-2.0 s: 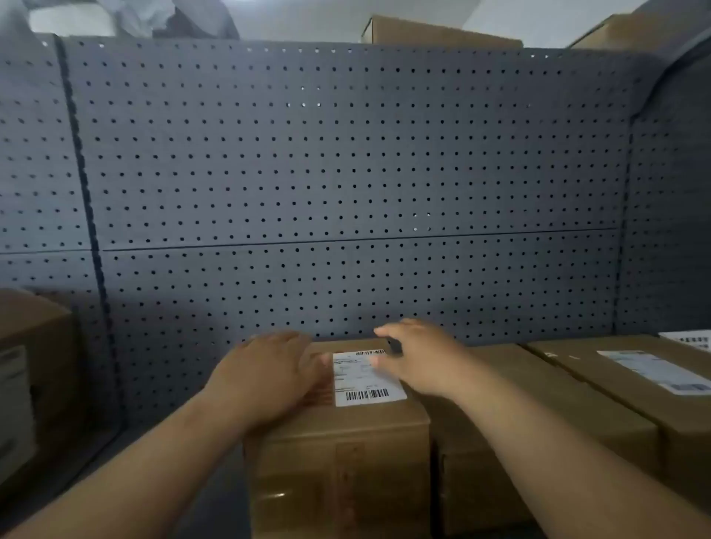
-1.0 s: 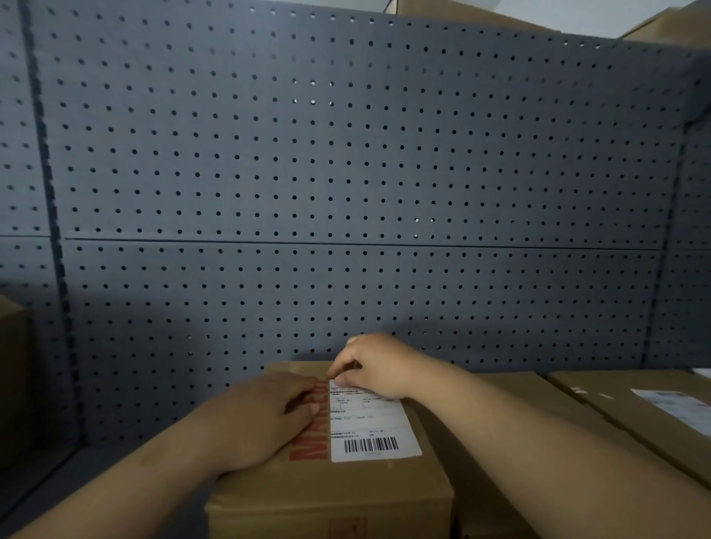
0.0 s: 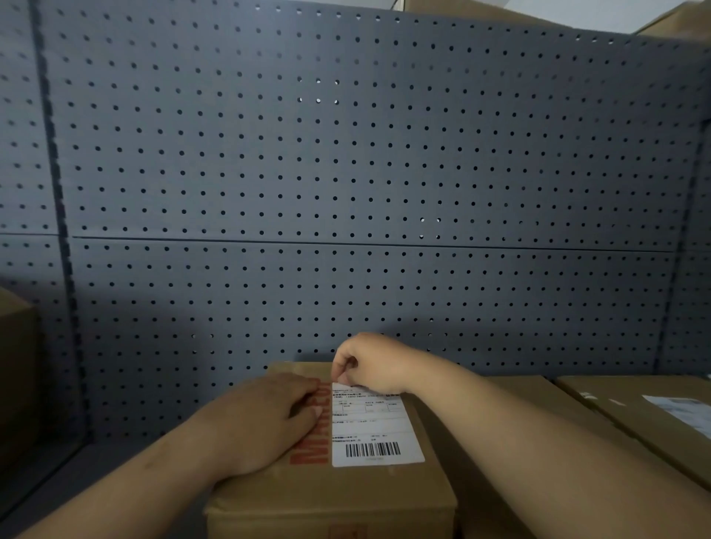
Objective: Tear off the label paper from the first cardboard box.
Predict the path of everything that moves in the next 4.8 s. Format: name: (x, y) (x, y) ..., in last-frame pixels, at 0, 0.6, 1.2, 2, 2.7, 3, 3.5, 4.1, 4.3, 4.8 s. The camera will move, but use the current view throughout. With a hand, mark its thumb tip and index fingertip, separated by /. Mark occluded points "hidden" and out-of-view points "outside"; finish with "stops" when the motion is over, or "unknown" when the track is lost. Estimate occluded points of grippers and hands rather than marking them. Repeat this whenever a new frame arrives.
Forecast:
left hand: (330, 399)/(340, 368) (331, 398)/(338, 369) (339, 389)/(329, 380) (339, 389)/(331, 379) (338, 391)/(328, 383) (339, 390)/(329, 381) (340, 390)/(330, 380) (338, 390)/(328, 382) (339, 391)/(329, 381) (342, 393)/(350, 372)
right hand: (341, 373)/(329, 378) (334, 376)/(326, 374) (334, 379)/(332, 379) (338, 380)/(334, 378) (352, 381)/(344, 380) (352, 376)/(344, 376) (352, 372)/(343, 373) (362, 378)/(356, 377) (363, 376)/(360, 377) (366, 380)/(362, 379)

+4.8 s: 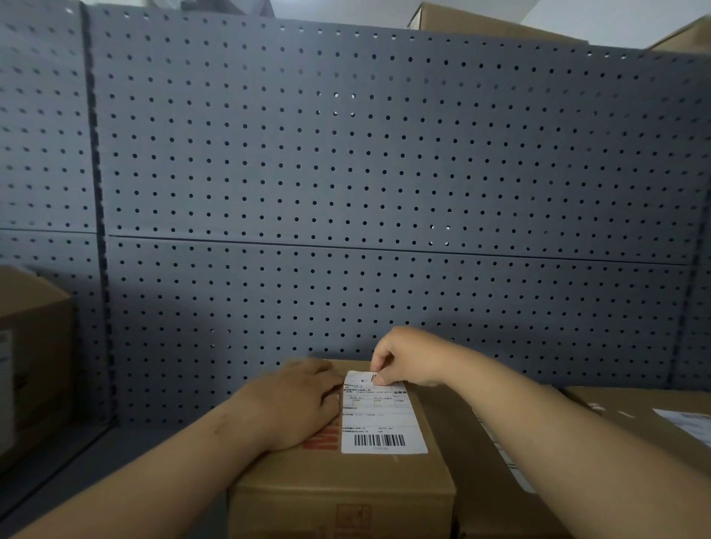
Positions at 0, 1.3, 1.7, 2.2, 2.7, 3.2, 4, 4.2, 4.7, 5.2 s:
white shipping label: (381, 412) (379, 411) (380, 413) (380, 418) (380, 421) (381, 426) (382, 437) (382, 438) (385, 434) (388, 433)
right hand: (372, 379)/(369, 378) (368, 382)/(366, 381) (370, 384)/(369, 382) (372, 387)/(370, 389) (373, 395)/(374, 399) (371, 404)/(372, 405) (369, 421)/(370, 419) (368, 424)/(372, 423) (369, 420)/(373, 419) (367, 415)/(377, 420)

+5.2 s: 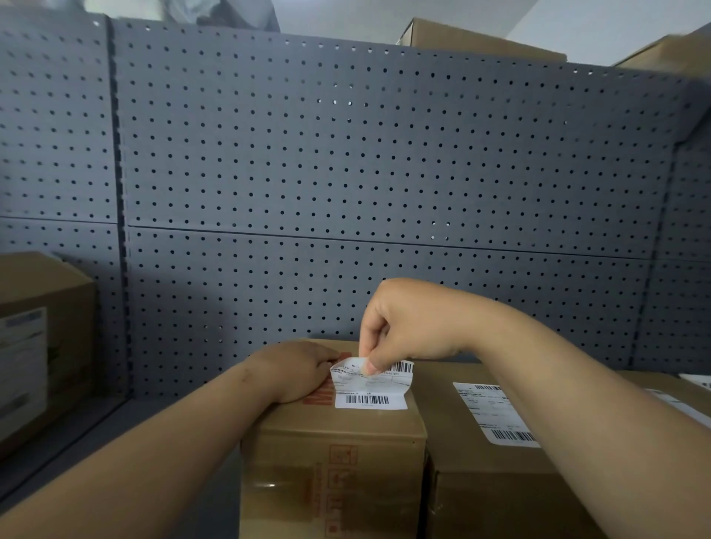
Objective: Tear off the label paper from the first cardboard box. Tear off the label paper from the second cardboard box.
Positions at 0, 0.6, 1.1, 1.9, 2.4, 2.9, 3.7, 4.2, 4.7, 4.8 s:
white shipping label: (372, 382) (373, 378) (379, 378) (382, 369) (388, 313) (388, 327) (377, 320) (400, 311) (448, 313) (457, 320)
left hand: (340, 360)/(348, 355) (343, 356)/(342, 360) (338, 355)/(340, 357) (335, 358)/(338, 364) (335, 343)/(340, 327) (368, 298)/(380, 312) (361, 305)/(359, 316) (379, 300)/(378, 308) (430, 301)/(425, 310) (440, 307)/(435, 315)
right hand: (355, 369)/(363, 372) (359, 357)/(367, 355) (365, 355)/(376, 356) (373, 332)/(378, 333) (383, 307)/(382, 307) (383, 336)/(381, 306) (385, 332)/(379, 268) (440, 315)/(436, 299) (485, 350)/(477, 337) (489, 357)/(478, 344)

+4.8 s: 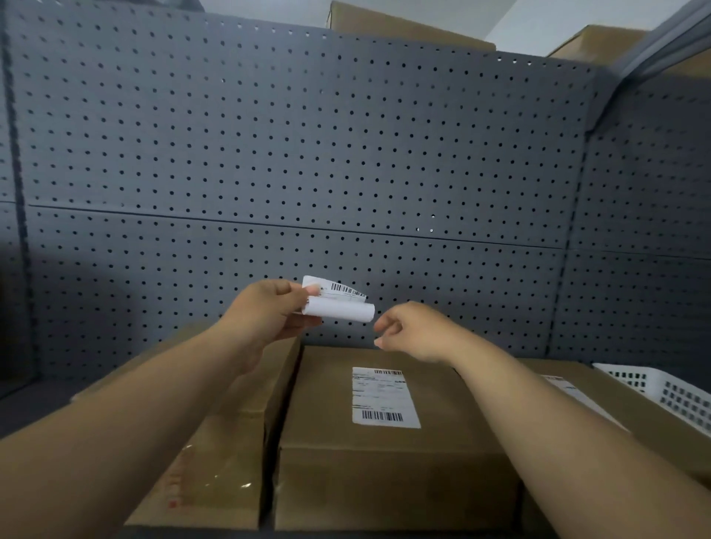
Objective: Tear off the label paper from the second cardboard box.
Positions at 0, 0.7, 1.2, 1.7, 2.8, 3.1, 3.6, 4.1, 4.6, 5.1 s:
white shipping label: (337, 301) (344, 309) (346, 316) (345, 311) (353, 295) (356, 313) (355, 326) (356, 330) (356, 335) (359, 325)
left hand: (315, 288)/(318, 296) (324, 294)/(328, 308) (325, 304)/(330, 316) (323, 301)/(331, 312) (327, 287)/(335, 297) (332, 307)/(340, 316) (329, 315)/(342, 322) (331, 318)/(342, 326) (330, 322)/(344, 330) (331, 317)/(347, 320)
right hand: (373, 340)/(372, 328) (393, 370)/(393, 366) (392, 366)/(398, 371) (396, 362)/(395, 364) (382, 362)/(373, 364) (381, 359)/(379, 366) (380, 359)/(377, 365) (379, 360)/(377, 364) stops

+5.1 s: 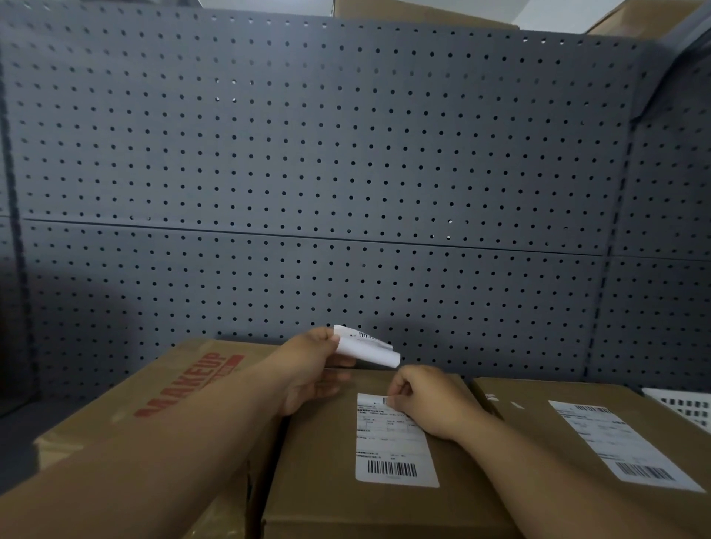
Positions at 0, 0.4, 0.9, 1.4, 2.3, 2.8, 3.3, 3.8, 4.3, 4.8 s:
white shipping label: (366, 347) (363, 356) (349, 334) (353, 371) (353, 372) (353, 369) (354, 371) stops
white shipping label: (394, 439) (394, 439) (394, 439) (391, 440) (391, 445) (393, 444) (394, 451) (393, 453) (394, 455) (393, 459)
left hand: (334, 338)/(352, 341) (334, 342)/(350, 352) (315, 330)/(329, 330) (317, 368)/(338, 369) (315, 367)/(334, 373) (317, 364)/(334, 369) (318, 365)/(334, 366) (320, 363)/(334, 361) (320, 367)/(339, 370) (321, 366)/(338, 370)
right hand: (383, 391)/(386, 394) (382, 394)/(388, 397) (381, 393)/(386, 394) (387, 398)/(385, 397) (387, 403)/(385, 404) (383, 407)/(385, 405) (383, 418)/(387, 416) (381, 421)/(383, 421) (380, 426)/(382, 425) (381, 437)/(383, 434)

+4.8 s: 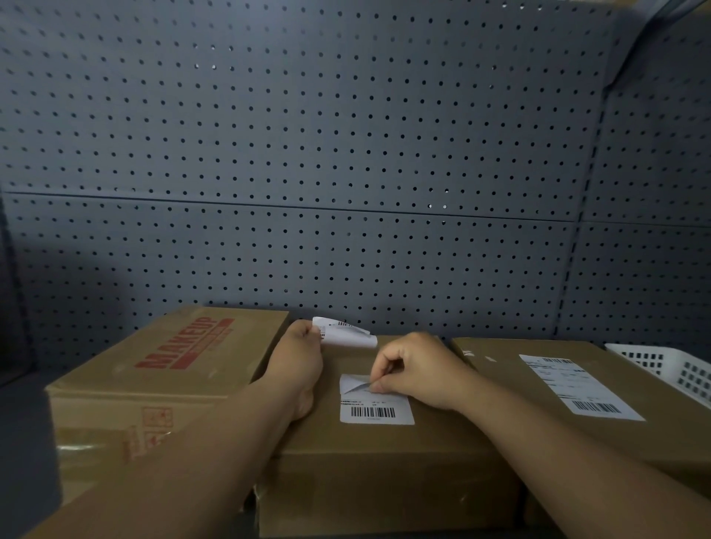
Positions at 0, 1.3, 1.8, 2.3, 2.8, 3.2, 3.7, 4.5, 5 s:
white shipping label: (374, 400) (376, 386) (376, 389) (377, 388) (377, 382) stops
right hand: (365, 385)/(366, 383) (363, 358)/(371, 346) (368, 365)/(375, 351) (374, 363)/(380, 348) (368, 341)/(375, 332) (375, 349)/(380, 336) (378, 350)/(387, 339) (381, 356)/(390, 343) (384, 346)/(389, 336)

